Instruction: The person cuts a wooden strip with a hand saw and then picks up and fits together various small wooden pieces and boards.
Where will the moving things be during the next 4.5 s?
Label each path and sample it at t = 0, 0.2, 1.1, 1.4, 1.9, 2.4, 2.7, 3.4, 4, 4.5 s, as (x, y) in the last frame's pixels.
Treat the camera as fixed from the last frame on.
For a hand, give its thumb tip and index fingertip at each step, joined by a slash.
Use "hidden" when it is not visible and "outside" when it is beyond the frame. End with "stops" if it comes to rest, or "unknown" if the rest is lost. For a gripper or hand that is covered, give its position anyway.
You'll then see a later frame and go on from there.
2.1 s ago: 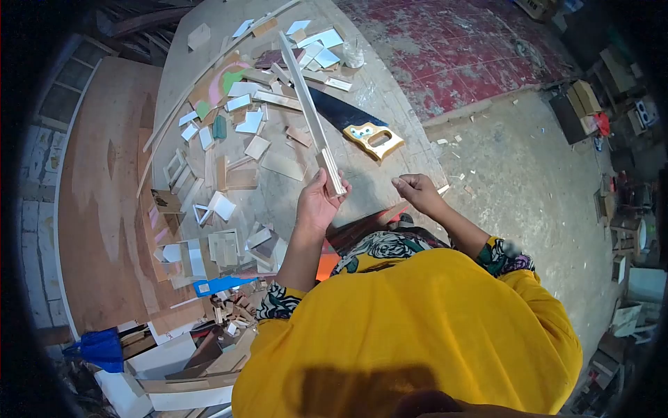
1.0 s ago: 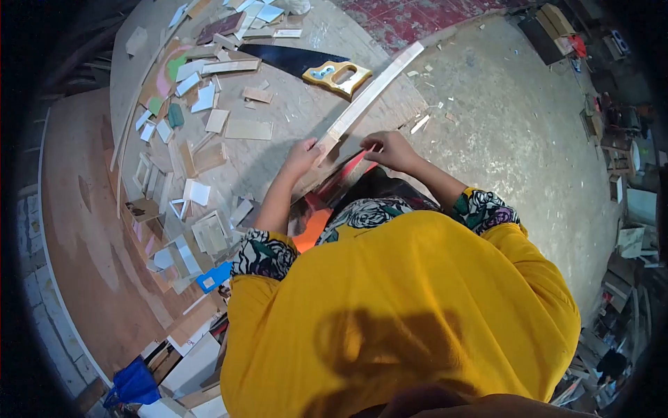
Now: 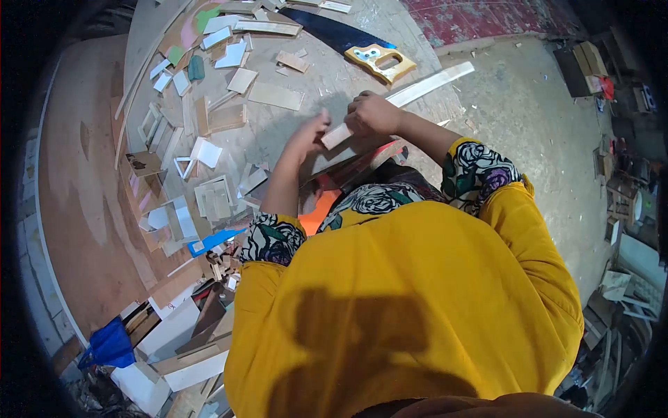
long pale wooden strip: (402, 98) (402, 98) (406, 99) (409, 99) (404, 100) (404, 100) (406, 100) (407, 101) (416, 98) (424, 95)
short pinkish-tan wooden piece: (340, 134) (340, 127) (342, 126) (343, 126) (336, 128) (339, 127) (338, 127) (339, 127) (351, 121) (352, 121)
left hand: (329, 118)/(331, 130) (303, 125)/(307, 134) (326, 131)/(322, 132) (325, 130)/(322, 132) (325, 130)/(322, 130) (330, 140)/(319, 123) (330, 140)/(325, 123) (331, 140)/(326, 123) (347, 132)/(343, 121) (347, 132)/(344, 122)
right hand: (358, 129)/(356, 124) (360, 123)/(357, 117) (368, 124)/(363, 111) (366, 124)/(362, 112) (354, 131)/(347, 118) (354, 133)/(345, 114) (353, 134)/(346, 117) (358, 128)/(351, 116) (364, 125)/(356, 112) (381, 89)/(378, 80)

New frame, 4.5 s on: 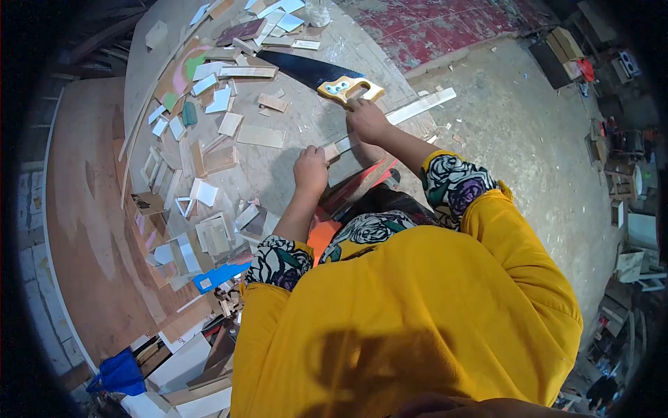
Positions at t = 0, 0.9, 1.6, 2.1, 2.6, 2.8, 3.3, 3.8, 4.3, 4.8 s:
long pale wooden strip: (392, 118) (381, 125) (386, 123) (387, 123) (388, 123) (387, 125) (386, 122) stops
hand saw with yellow handle: (322, 76) (355, 91) (354, 180) (355, 186) (352, 186) (351, 186) (376, 201) (363, 200) (374, 196) (367, 198)
left hand: (326, 164)/(322, 155) (323, 161)/(320, 157) (326, 163)/(322, 155) (328, 156)/(323, 145) (332, 159)/(326, 148) (331, 159)/(326, 148) (330, 156)/(326, 144) stops
right hand: (353, 119)/(349, 111) (377, 124)/(382, 113) (373, 235)/(378, 228) (369, 231)/(374, 229) (365, 231)/(371, 229) (364, 231)/(369, 229) (394, 256)/(398, 255) (377, 251)/(382, 249) (391, 246)/(394, 244) (385, 246)/(389, 244)

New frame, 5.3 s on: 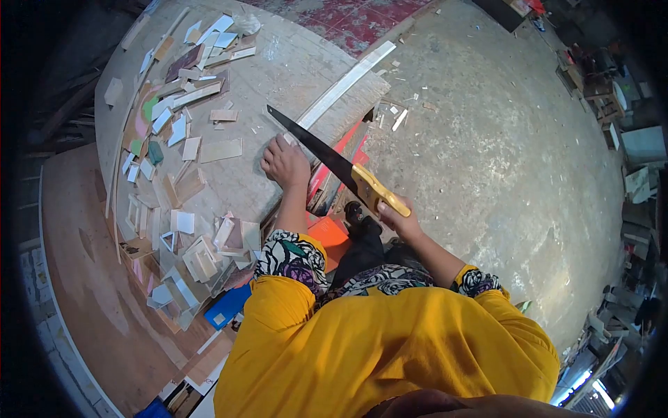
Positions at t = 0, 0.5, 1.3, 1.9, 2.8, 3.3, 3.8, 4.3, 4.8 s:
hand saw with yellow handle: (338, 165) (329, 172) (327, 171) (332, 173) (316, 162) (324, 155) (316, 164) (340, 185) (336, 183)
right hand: (378, 206)/(381, 212) (365, 228)/(371, 225) (361, 226)/(364, 219) (372, 228)/(375, 224) (348, 216)/(353, 210) (359, 199)/(359, 200) (346, 220)/(352, 218) (374, 239)/(380, 236) (372, 244)/(376, 236)

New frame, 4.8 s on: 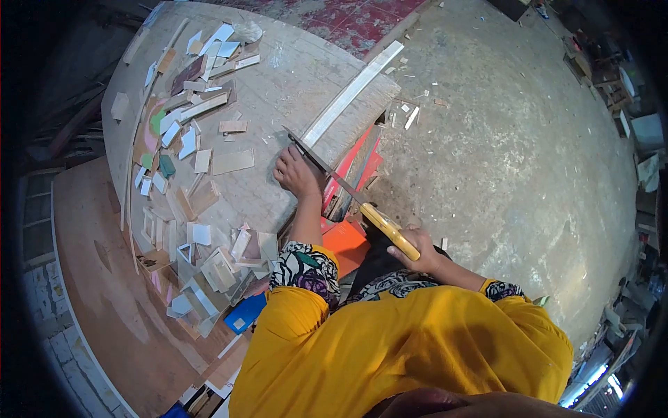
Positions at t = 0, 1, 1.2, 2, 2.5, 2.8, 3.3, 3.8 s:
long pale wooden strip: (345, 97) (345, 99) (345, 97) (362, 112) (356, 106) (345, 101) (348, 101) (350, 105)
hand saw with yellow handle: (351, 192) (310, 154) (307, 156) (343, 189) (338, 183) (325, 171) (344, 191) (340, 189)
left hand: (295, 157)/(291, 148) (310, 159)/(292, 147) (315, 171)/(291, 149) (314, 169)/(304, 157) (314, 163)/(300, 153) (311, 162)/(299, 152) (301, 161)/(297, 153) (304, 162)/(299, 153)
right hand: (390, 252)/(393, 244) (341, 198)/(348, 197) (335, 202)/(341, 195) (375, 241)/(381, 238) (371, 237)/(374, 230) (357, 215)/(362, 212) (379, 245)/(384, 240) (373, 246)/(376, 240)

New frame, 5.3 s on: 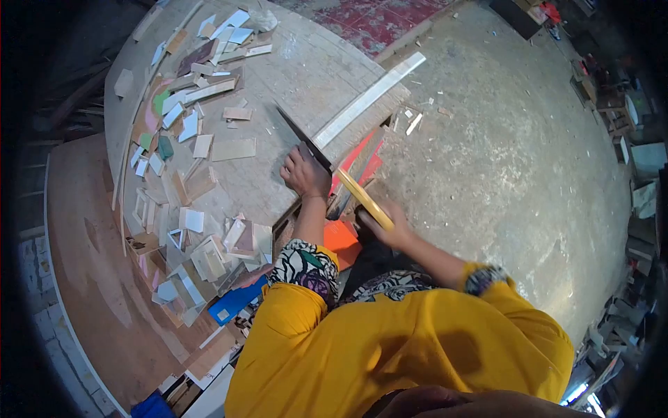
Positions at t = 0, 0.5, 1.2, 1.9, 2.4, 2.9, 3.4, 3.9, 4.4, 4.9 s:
long pale wooden strip: (363, 101) (364, 102) (364, 101) (354, 91) stops
hand saw with yellow handle: (334, 168) (320, 155) (349, 185) (335, 169) (392, 154) (336, 102) (258, 90) stops
short pinkish-tan wooden piece: hidden hidden hidden hidden (296, 147) (270, 149) (256, 124) (259, 83) (288, 95) (290, 99)
short pale wooden piece: hidden hidden hidden hidden (299, 144) (268, 154) (252, 126) (257, 87) (277, 106) (257, 114)
left hand: (314, 157)/(301, 146) (313, 158)/(301, 146) (308, 154)/(301, 143) (307, 154)/(303, 145) (300, 149)/(292, 140) (246, 146)/(255, 132) (252, 126)/(252, 114) (271, 83)/(253, 88) (260, 103)/(268, 96) (236, 120)/(246, 108)
right hand: (363, 219)/(366, 214) (353, 209)/(358, 206) (380, 237)/(379, 230) (365, 223)/(368, 216) (422, 222)/(430, 223) (377, 155)/(381, 146) (308, 84)/(305, 82) (262, 69)/(254, 77) (270, 74)/(275, 86) (291, 75)/(287, 82)

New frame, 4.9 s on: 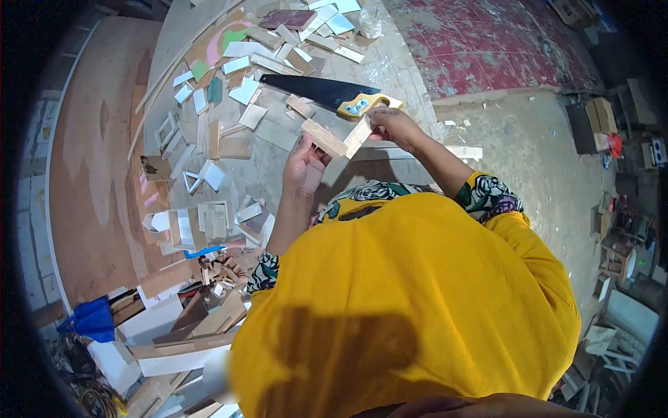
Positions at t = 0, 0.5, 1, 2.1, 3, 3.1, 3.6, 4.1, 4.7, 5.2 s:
short pinkish-tan wooden piece: (357, 136) (323, 136) (350, 136) (331, 136) (306, 123) (308, 118) (320, 125) (325, 127) (321, 124) (322, 110)
short pale wooden piece: (324, 138) (315, 142) (319, 148) (305, 155) (296, 141) (293, 143) (305, 145) (312, 151) (303, 142) (296, 135)
left hand: (304, 134)/(316, 126) (307, 137)/(315, 133) (304, 143)/(312, 140) (299, 147)/(304, 142) (293, 135)/(292, 125) (292, 136)/(291, 126) (306, 146)/(309, 140) (314, 153)/(321, 148) (305, 145)/(307, 136) (293, 130)/(296, 121)
right hand: (370, 116)/(362, 117) (324, 143)/(324, 129) (348, 134)/(340, 132) (336, 129)/(326, 120) (316, 129)/(310, 118) (318, 123)/(313, 111) (334, 125)/(323, 117) (338, 124)/(328, 120) (337, 128)/(324, 119) (327, 114)/(324, 106)

